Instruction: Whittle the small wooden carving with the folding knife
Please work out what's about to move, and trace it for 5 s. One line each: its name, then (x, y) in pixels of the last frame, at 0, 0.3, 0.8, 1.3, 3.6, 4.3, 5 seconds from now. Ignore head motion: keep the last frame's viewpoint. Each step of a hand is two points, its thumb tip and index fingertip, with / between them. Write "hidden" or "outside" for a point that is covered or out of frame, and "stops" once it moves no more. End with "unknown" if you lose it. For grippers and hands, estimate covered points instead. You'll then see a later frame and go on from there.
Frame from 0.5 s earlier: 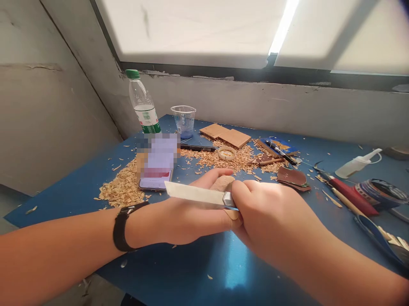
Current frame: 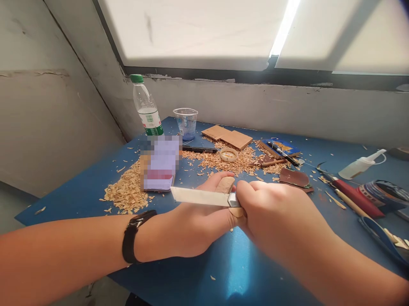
utility knife with long silver blade: (229, 200) (234, 188) (231, 207) (239, 190) (237, 191) (238, 191) (240, 212)
small pale wooden carving: (224, 187) (217, 196) (226, 191) (218, 198) (217, 211) (223, 209) (220, 214)
left hand: (245, 212)/(244, 213) (248, 201)/(242, 191) (245, 223)/(251, 219) (248, 201)/(241, 187) (225, 174)/(238, 180) (238, 178)/(240, 187) (234, 202)/(228, 191)
right hand: (253, 205)/(248, 208) (254, 202)/(252, 209) (262, 214)/(256, 219) (264, 204)/(260, 215) (225, 207)/(259, 216) (233, 201)/(262, 214) (234, 215)/(248, 230)

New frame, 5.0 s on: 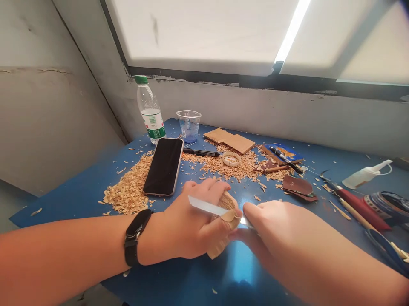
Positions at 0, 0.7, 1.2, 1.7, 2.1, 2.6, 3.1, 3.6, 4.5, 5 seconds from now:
utility knife with long silver blade: (243, 221) (251, 192) (247, 188) (239, 195) (241, 199) (235, 207) (235, 211) (236, 206) (235, 219) (235, 209)
small pale wooden carving: (224, 223) (216, 190) (219, 196) (217, 208) (214, 214) (215, 221) (215, 224) (216, 221) (217, 229) (216, 225)
left hand: (239, 211)/(232, 198) (244, 204)/(219, 185) (242, 216)/(228, 177) (238, 214)/(237, 183) (241, 209)/(240, 185) (233, 200)/(240, 190) (237, 210)/(241, 199) (231, 192)/(239, 196) (237, 210)/(238, 208) (238, 201)/(239, 202)
right hand: (238, 223)/(252, 240) (236, 204)/(267, 220) (241, 203)/(260, 211) (240, 202)/(256, 218) (235, 207)/(256, 220) (233, 215)/(250, 226) (231, 222)/(239, 225) (236, 211)/(250, 224) (229, 227)/(238, 235) (231, 217)/(253, 230)

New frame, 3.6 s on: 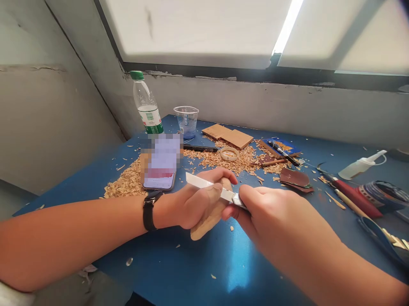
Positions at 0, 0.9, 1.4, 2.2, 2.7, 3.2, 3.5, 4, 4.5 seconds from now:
utility knife with long silver blade: (233, 198) (232, 210) (232, 201) (238, 191) (231, 208) (233, 201) (234, 202) (233, 212) (232, 214)
small pale wooden carving: (213, 212) (214, 219) (213, 215) (214, 213) (214, 219) (214, 215) (213, 217) (217, 223) (215, 221)
left hand: (226, 183)/(236, 188) (232, 199)/(234, 200) (233, 191)/(236, 194) (225, 174)/(227, 188) (232, 203)/(235, 198) (233, 185)/(232, 196) (232, 186)/(229, 195) (240, 212)/(229, 204) (230, 205)/(231, 202)
right hand: (233, 203)/(246, 215) (225, 217)/(235, 225) (228, 208)/(249, 220) (233, 201)/(256, 215) (227, 217)/(244, 224) (244, 208)/(254, 223) (235, 207)/(256, 225) (220, 234)/(246, 226) (226, 223)/(249, 232)

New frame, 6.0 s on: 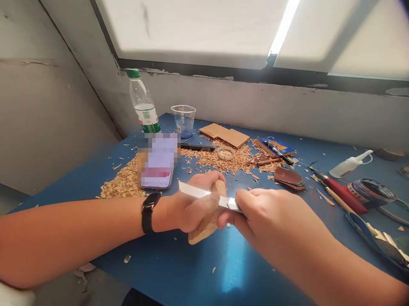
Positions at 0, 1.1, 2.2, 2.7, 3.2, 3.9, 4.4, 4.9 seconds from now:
utility knife with long silver blade: (228, 203) (230, 213) (233, 199) (227, 216) (230, 199) (227, 206) (225, 210) (227, 205)
small pale wooden carving: (210, 216) (213, 224) (209, 217) (211, 219) (210, 216) (211, 215) (210, 217) (209, 218)
left hand: (226, 194)/(220, 198) (233, 214)/(225, 205) (224, 184)/(219, 199) (232, 212)/(221, 202) (226, 192)/(219, 198) (230, 216)/(225, 200) unknown
right hand: (226, 208)/(248, 219) (228, 226)/(242, 224) (222, 212)/(255, 224) (226, 220)/(240, 230) (229, 203)/(252, 216) unknown

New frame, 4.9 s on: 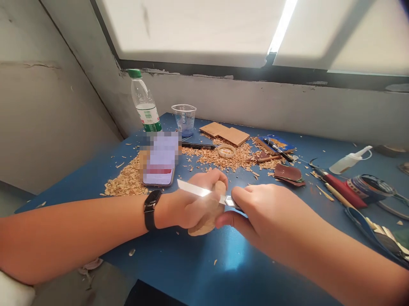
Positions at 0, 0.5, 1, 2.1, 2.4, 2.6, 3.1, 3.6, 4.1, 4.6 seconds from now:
utility knife with long silver blade: (227, 201) (238, 216) (241, 224) (241, 211) (241, 209) (242, 207) (240, 212) (239, 217) (242, 211) (241, 210)
small pale wooden carving: (210, 212) (224, 214) (230, 216) (222, 220) (221, 218) (221, 217) (224, 221) (221, 223) (221, 222) (223, 220)
left hand: (228, 191)/(223, 197) (245, 211)/(232, 210) (243, 226)/(235, 212) (239, 203)/(231, 211) (240, 196)/(230, 211) (241, 195)/(229, 210) (240, 208)/(225, 212) (244, 210)/(226, 212) (240, 203)/(225, 212) (240, 196)/(222, 209)
right hand: (219, 212)/(242, 215) (233, 224)/(250, 230) (237, 234)/(256, 241) (241, 216)/(261, 231) (247, 211)/(263, 232) (244, 215)/(266, 235) (237, 223)/(261, 231) (236, 228)/(261, 239) (239, 218)/(267, 235) (237, 221)/(264, 236)

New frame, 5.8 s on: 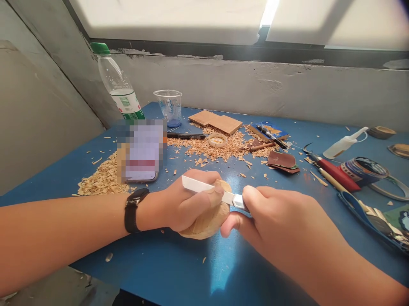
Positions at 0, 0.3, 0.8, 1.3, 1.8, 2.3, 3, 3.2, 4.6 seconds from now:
utility knife with long silver blade: (233, 200) (232, 205) (234, 203) (234, 208) (236, 202) (232, 207) (236, 198) (236, 203) (236, 198)
left hand: (226, 189)/(214, 204) (229, 190)/(213, 203) (228, 193)/(216, 205) (227, 200)/(218, 207) (228, 190)/(213, 204) (227, 198)/(215, 206) (227, 182)/(215, 202) (230, 189)/(216, 204) (227, 188)/(219, 200)
right hand: (224, 216)/(259, 221) (222, 221)/(255, 228) (224, 218)/(261, 225) (230, 223)/(249, 236) (226, 216)/(260, 226) (229, 222)/(246, 236) (221, 218)/(259, 224) (232, 219)/(252, 232) (224, 217)/(258, 222)

